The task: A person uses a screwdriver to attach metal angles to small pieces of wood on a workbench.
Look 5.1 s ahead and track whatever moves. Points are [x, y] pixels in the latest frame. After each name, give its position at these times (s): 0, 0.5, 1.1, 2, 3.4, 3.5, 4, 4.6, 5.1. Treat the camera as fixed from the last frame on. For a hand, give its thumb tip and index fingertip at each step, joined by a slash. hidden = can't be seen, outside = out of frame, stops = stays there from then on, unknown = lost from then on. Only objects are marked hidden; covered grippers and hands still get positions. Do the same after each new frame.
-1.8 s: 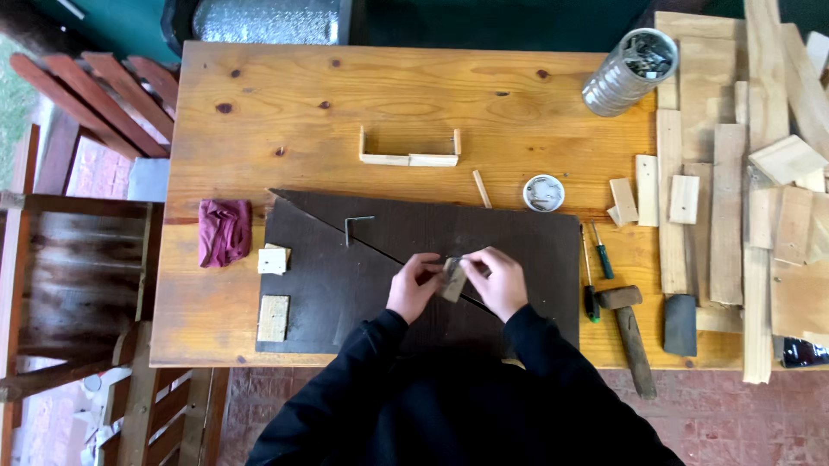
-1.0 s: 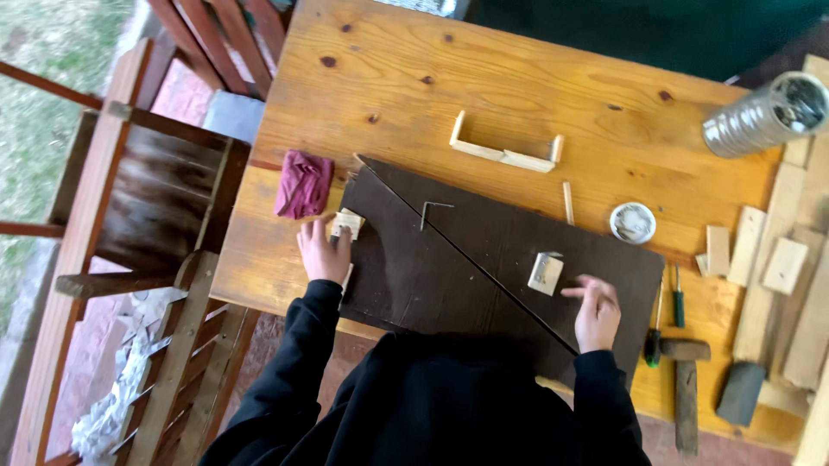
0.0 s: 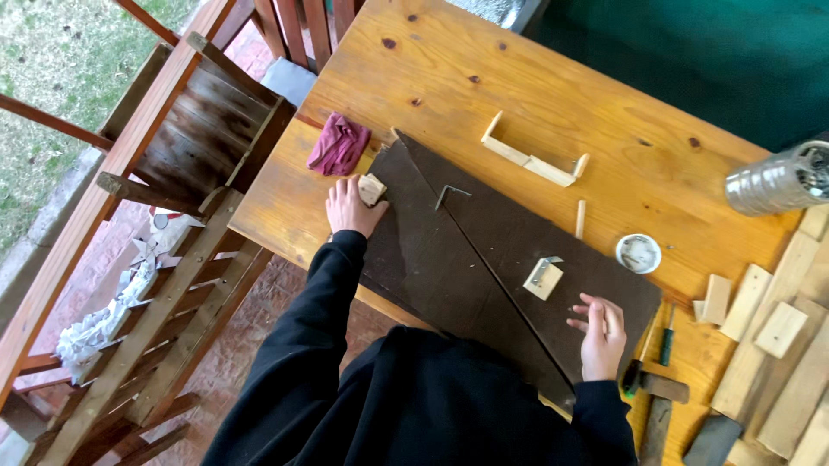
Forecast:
small wood block with metal angle attached: [543, 278] [543, 278] [543, 278] [513, 274] [530, 270] [531, 268] [542, 262] stops
small square wood block with holes: [372, 189] [382, 195] [593, 341] [553, 288] [532, 286] [529, 285] stops
left hand: [384, 208]/[358, 175] [392, 203]/[376, 184] [549, 309]/[541, 288] [500, 285]/[519, 262] [514, 282]/[530, 249] [513, 280]/[528, 252] [515, 291]/[524, 275] [523, 289]/[530, 282] [522, 289]/[534, 275]
right hand: [599, 303]/[586, 295] [647, 354]/[630, 346] [592, 339]/[596, 328] [557, 300]/[570, 294] [545, 292]/[546, 286] [539, 294]/[541, 288] [535, 289]/[537, 287] stops

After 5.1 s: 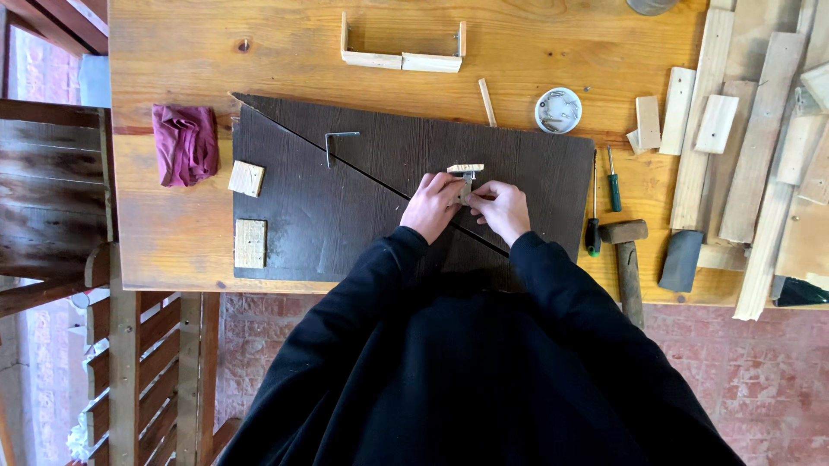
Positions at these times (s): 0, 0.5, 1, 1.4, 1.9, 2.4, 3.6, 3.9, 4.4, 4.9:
right hand: [468, 199]/[472, 196] [471, 197]/[471, 195] [467, 195]/[471, 193] [468, 195]/[472, 192] [468, 195]/[471, 193] [551, 117]/[551, 117] [474, 191]/[473, 184] [466, 189]/[467, 183] stops

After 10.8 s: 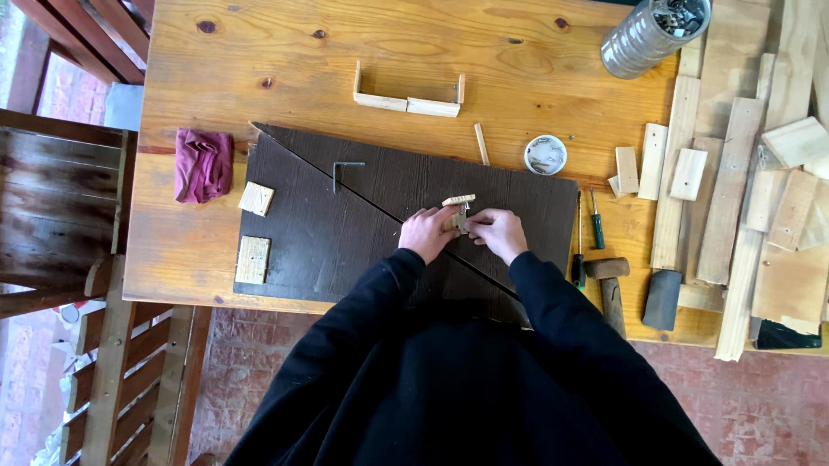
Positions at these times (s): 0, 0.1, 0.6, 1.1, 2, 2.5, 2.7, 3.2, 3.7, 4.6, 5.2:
small teal-handled screwdriver: [597, 223] [597, 223] [597, 223] [593, 217] [510, 205] [473, 206] [475, 207] [470, 203] [463, 203] stops
right hand: [465, 226]/[467, 221] [465, 227]/[467, 221] [482, 203]/[482, 211] [568, 248]/[577, 245] [521, 211]/[526, 194] [487, 211]/[485, 192] [487, 213]/[484, 195] [485, 211]/[477, 191] [472, 207]/[463, 187] stops

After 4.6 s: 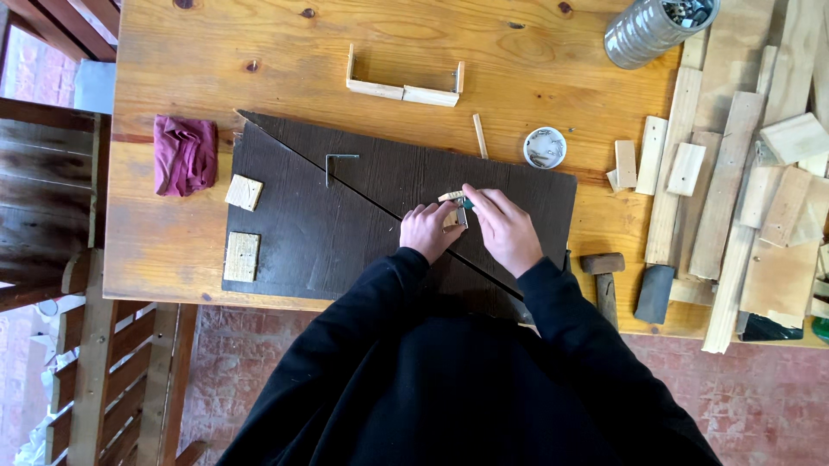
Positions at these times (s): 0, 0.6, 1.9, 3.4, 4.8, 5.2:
small teal-handled screwdriver: [468, 203] [467, 203] [469, 201] [467, 200] [603, 216] [589, 218]
right hand: [480, 206]/[463, 185] [477, 206]/[463, 189] [483, 202]/[464, 181] [475, 201]/[460, 189] [608, 228]/[618, 229] [583, 220]/[588, 215]

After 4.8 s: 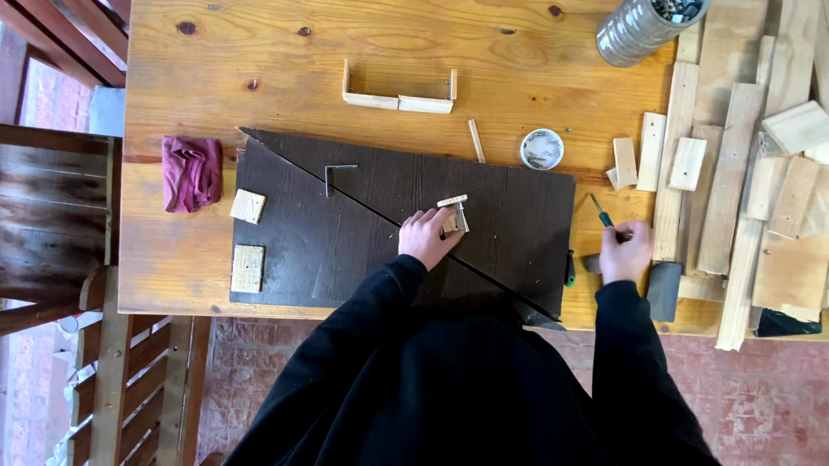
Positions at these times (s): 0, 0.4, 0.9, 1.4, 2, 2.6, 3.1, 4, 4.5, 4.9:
small teal-handled screwdriver: [604, 216] [589, 218] [580, 227] stops
right hand: [610, 228]/[620, 228] [584, 220]/[589, 215] [469, 226]/[468, 222] [469, 226]/[468, 221] [471, 223]/[472, 220] [549, 159]/[543, 152] [480, 215]/[481, 210] [468, 231]/[467, 233] stops

